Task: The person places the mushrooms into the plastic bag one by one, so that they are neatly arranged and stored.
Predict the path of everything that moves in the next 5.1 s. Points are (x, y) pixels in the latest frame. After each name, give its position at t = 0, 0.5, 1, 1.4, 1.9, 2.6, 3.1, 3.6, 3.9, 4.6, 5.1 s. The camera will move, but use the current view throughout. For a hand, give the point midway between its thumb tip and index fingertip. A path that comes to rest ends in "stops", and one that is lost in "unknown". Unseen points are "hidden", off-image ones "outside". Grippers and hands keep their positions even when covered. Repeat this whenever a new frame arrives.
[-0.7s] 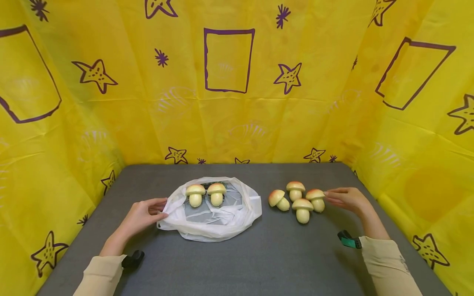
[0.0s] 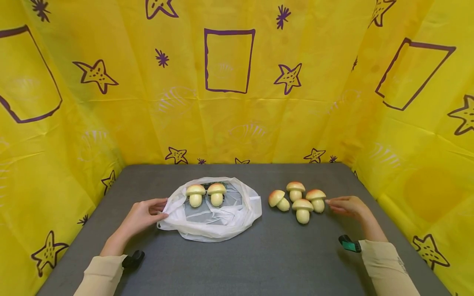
yellow toy mushroom with orange-topped cap: (316, 200) (316, 200) (316, 200) (316, 200) (315, 200) (321, 197) (322, 195) (321, 192) (319, 191) (312, 187) (303, 184)
right hand: (329, 203) (324, 205) (322, 205) (321, 204) (320, 203) (323, 202) (324, 200) (323, 197) (321, 196) (314, 190) (306, 186)

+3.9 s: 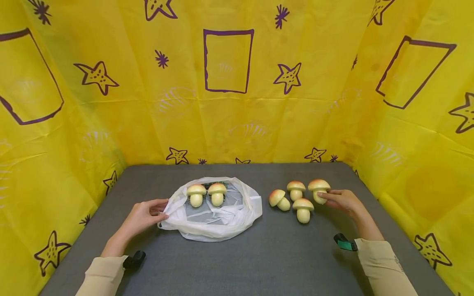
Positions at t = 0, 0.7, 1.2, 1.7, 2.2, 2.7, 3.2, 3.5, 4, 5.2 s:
yellow toy mushroom with orange-topped cap: (319, 191) (312, 187) (303, 183) (293, 181) (281, 180) (268, 179) (255, 181) (249, 182) (238, 184) (235, 189)
right hand: (322, 195) (315, 190) (306, 186) (296, 184) (283, 183) (270, 183) (258, 184) (250, 185) (238, 189) (234, 195)

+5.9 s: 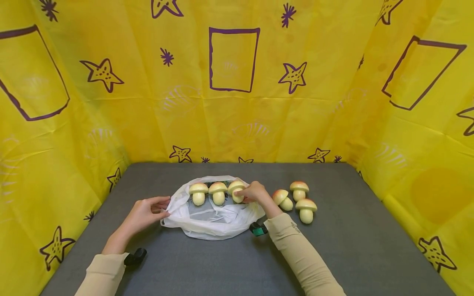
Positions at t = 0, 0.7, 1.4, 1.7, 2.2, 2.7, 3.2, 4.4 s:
right hand: (237, 196) (238, 198) (239, 200) (240, 197) (250, 191) (266, 189) (285, 189) (315, 197)

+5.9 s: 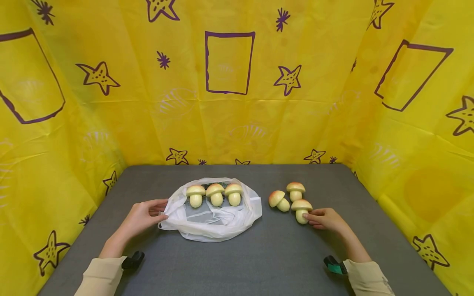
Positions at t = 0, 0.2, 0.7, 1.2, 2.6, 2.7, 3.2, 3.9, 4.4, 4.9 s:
yellow toy mushroom with orange-topped cap: (301, 211) (301, 211) (300, 210) (300, 211) (297, 203) (296, 202) (292, 198) (281, 194) (274, 193) (263, 192)
right hand: (306, 219) (305, 218) (302, 217) (303, 218) (299, 210) (298, 209) (294, 204) (284, 198) (275, 200) (265, 201)

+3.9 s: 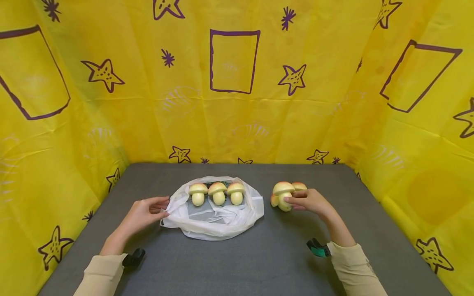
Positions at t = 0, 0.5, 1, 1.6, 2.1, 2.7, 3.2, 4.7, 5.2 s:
yellow toy mushroom with orange-topped cap: (284, 194) (276, 193) (266, 192) (250, 191) (238, 191) (224, 192) (216, 195) (201, 208) (199, 211)
right hand: (286, 198) (277, 200) (267, 200) (252, 199) (238, 198) (224, 200) (214, 203) (199, 219) (198, 221)

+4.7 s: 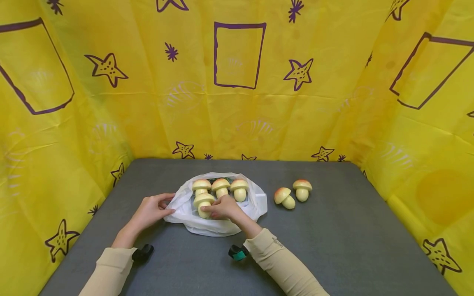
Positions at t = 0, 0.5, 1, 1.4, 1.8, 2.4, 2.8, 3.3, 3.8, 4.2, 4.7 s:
right hand: (203, 215) (201, 218) (199, 220) (200, 220) (203, 218) (219, 206) (240, 196) (261, 189) (276, 187) (288, 187) (294, 192)

